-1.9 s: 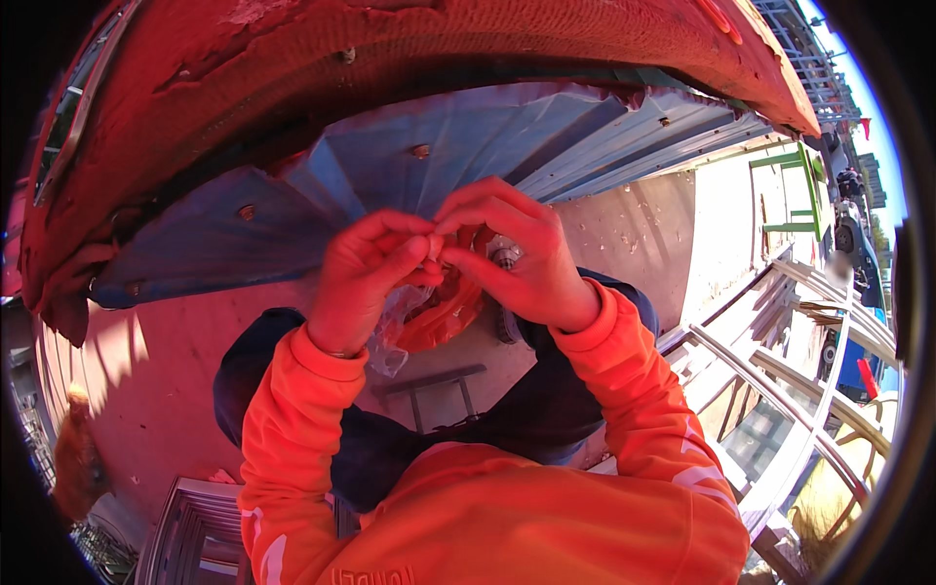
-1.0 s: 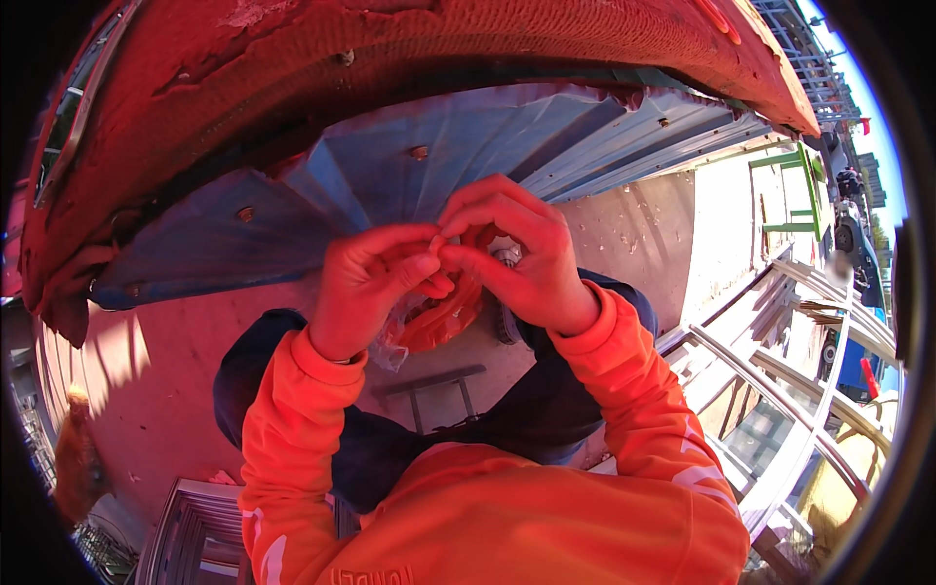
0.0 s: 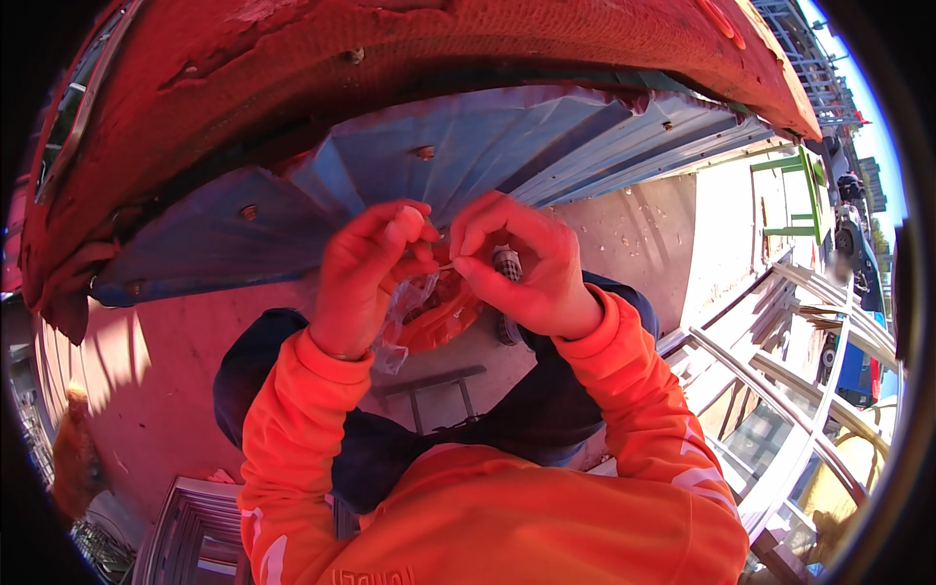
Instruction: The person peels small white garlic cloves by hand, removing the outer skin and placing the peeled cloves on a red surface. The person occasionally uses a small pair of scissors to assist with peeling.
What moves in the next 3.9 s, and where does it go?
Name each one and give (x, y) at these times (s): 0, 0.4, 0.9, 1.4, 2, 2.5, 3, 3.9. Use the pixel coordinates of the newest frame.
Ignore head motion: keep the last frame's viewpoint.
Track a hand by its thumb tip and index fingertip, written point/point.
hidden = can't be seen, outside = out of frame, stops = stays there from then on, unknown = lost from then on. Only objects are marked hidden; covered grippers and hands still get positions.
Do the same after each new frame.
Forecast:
small white garlic clove: (411, 222) (430, 237) (430, 245) (435, 255) (436, 256) (426, 243) (438, 255) (411, 228)
left hand: (397, 222)/(423, 209) (419, 242)/(435, 219) (428, 259)/(430, 231) (430, 260)/(435, 242) (427, 257)/(434, 244) (416, 244)/(423, 224) (430, 258)/(437, 245) (394, 228)/(409, 210)
right hand: (459, 263)/(464, 251) (456, 246)/(458, 233) (456, 254)/(450, 230) (450, 280)/(455, 254) (458, 258)/(457, 242) (466, 254)/(466, 241) (452, 266)/(460, 250) (473, 256)/(474, 243)

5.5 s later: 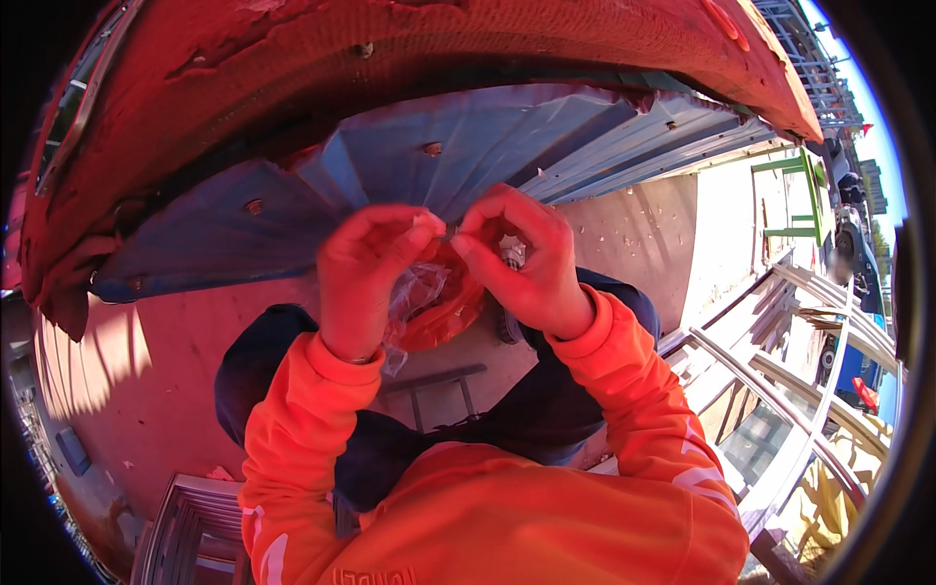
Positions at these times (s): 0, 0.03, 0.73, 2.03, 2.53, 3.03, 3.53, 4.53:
small white garlic clove: (430, 222) (432, 222) (438, 227) (440, 232) (438, 232) (444, 235) (441, 235) (430, 232)
left hand: (417, 228)/(422, 211) (421, 230)/(423, 212) (431, 239)/(431, 212) (436, 243)/(433, 224) (435, 245)/(432, 226) (434, 248)/(437, 229) (435, 241)/(436, 225) (420, 226)/(427, 219)
right hand: (463, 243)/(474, 237) (462, 241)/(474, 234) (472, 234)/(478, 228) (455, 238)/(461, 228) (457, 240)/(462, 230) (463, 242)/(466, 230) (461, 248)/(458, 227) (463, 242)/(471, 233)

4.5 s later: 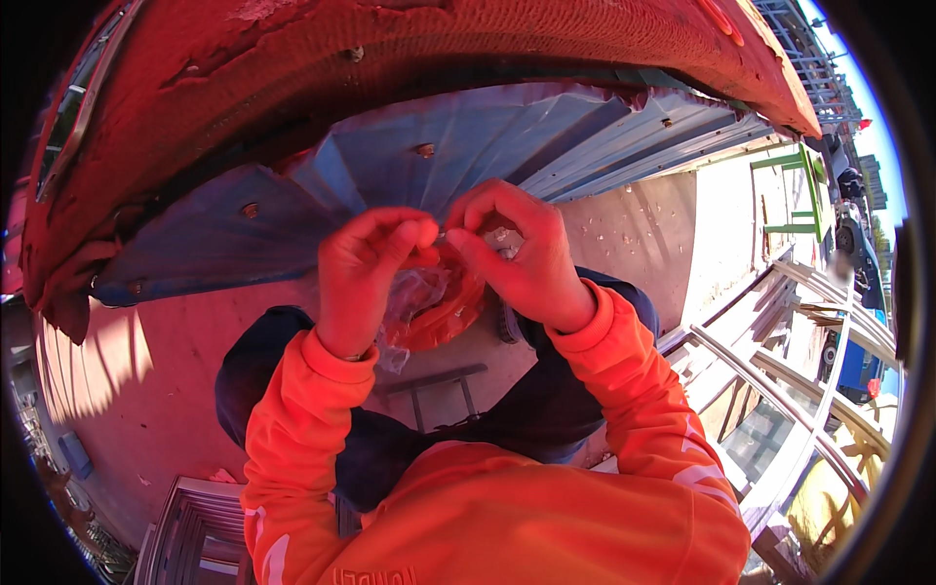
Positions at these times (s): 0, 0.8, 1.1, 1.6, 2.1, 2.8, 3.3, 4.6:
small white garlic clove: (426, 233) (447, 226) (447, 221) (442, 226) (434, 231) (434, 224) (429, 226) (424, 231)
left hand: (416, 227)/(423, 220) (428, 236)/(435, 227) (424, 240)/(422, 222) (434, 248)/(418, 229) (437, 248)/(422, 220) (425, 237)/(422, 216) (427, 241)/(422, 215) (419, 246)/(423, 220)
right hand: (459, 242)/(467, 233) (454, 232)/(450, 213) (459, 219)/(445, 209) (452, 233)/(448, 215) (450, 243)/(439, 233) (449, 236)/(452, 222) (449, 242)/(449, 224) (454, 247)/(446, 219)

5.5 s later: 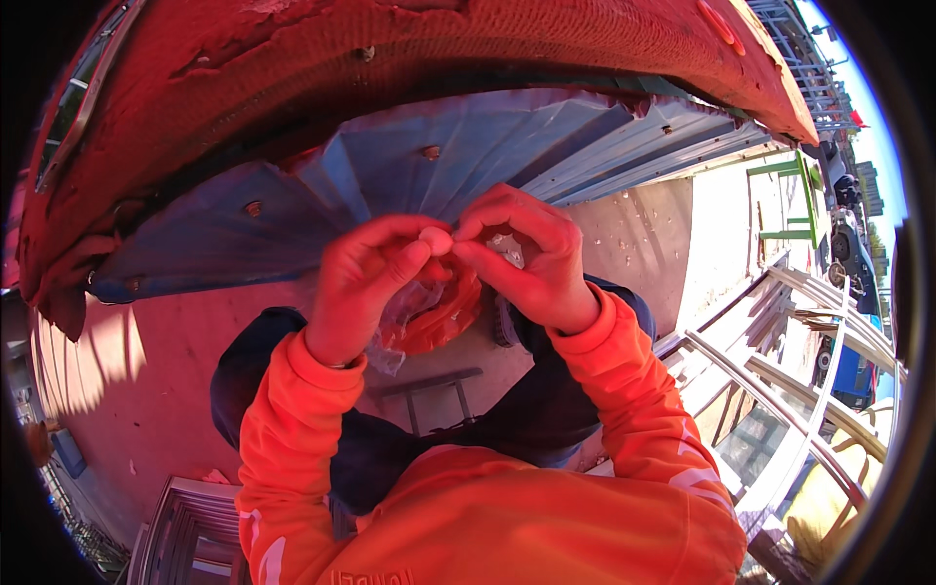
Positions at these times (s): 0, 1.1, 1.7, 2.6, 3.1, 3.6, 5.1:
left hand: (420, 244)/(440, 230) (424, 240)/(433, 224) (422, 239)/(432, 225) (417, 236)/(435, 228) (415, 232)/(424, 219) (416, 231)/(420, 219) (408, 232)/(416, 221)
right hand: (464, 250)/(465, 238) (462, 243)/(454, 222) (459, 240)/(458, 229) (460, 241)/(464, 229) (471, 238)/(473, 227) (459, 244)/(458, 234) (452, 241)/(442, 223)

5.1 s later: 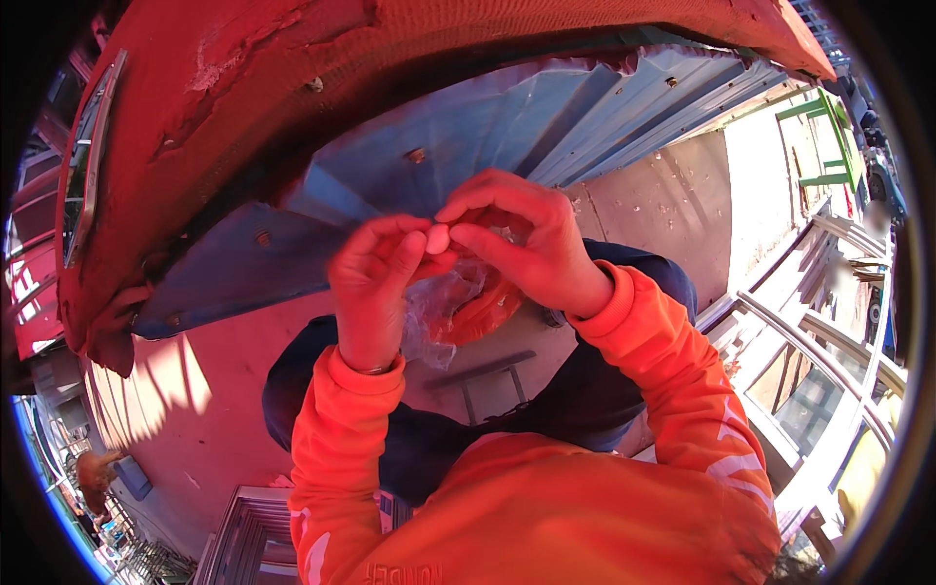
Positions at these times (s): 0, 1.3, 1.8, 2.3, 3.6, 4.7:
small white garlic clove: (437, 238) (410, 193) (399, 207) (417, 214) (427, 224) (426, 228)
left hand: (419, 234)/(426, 222) (402, 203)/(416, 198) (416, 218)/(404, 217) (424, 234)/(401, 215) (420, 242)/(414, 206) (424, 240)/(417, 203)
right hand: (462, 237)/(447, 221) (438, 211)/(431, 196) (431, 222)/(422, 207) (427, 214)/(421, 204) (443, 241)/(446, 227) (445, 243)/(444, 229)

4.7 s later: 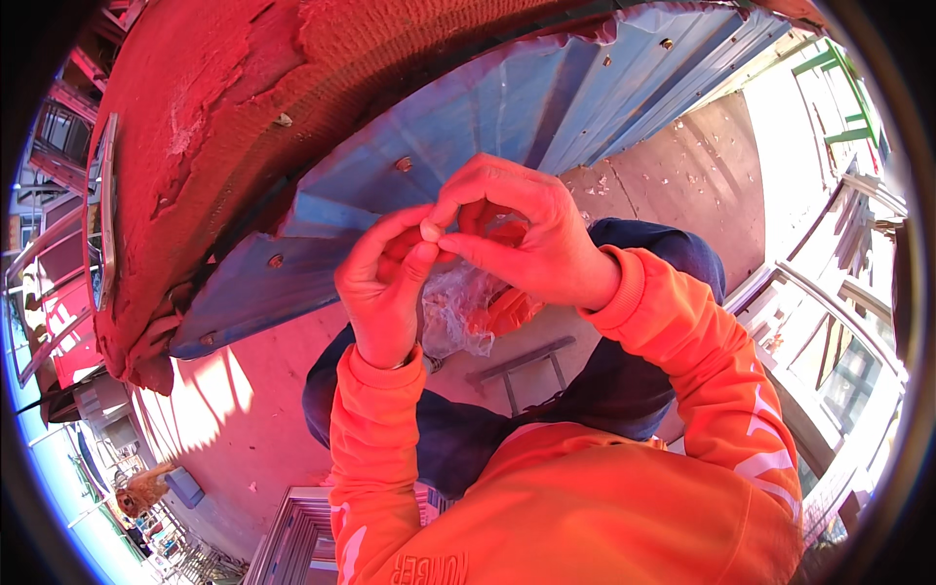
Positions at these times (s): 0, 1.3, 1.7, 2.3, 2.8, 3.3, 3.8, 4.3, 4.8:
left hand: (432, 242)/(422, 206) (429, 249)/(423, 218) (428, 252)/(425, 219) (443, 258)/(429, 219) (441, 258)/(430, 222) (442, 257)/(430, 220) (445, 251)/(439, 217) (443, 251)/(444, 217) (434, 243)/(442, 213)
right hand: (450, 243)/(445, 230) (480, 192)/(481, 233) (467, 205)/(475, 222) (455, 249)/(440, 237) (455, 251)/(442, 239) (455, 245)/(445, 235) (467, 240)/(470, 229) (462, 241)/(463, 226) (475, 218)/(486, 209)

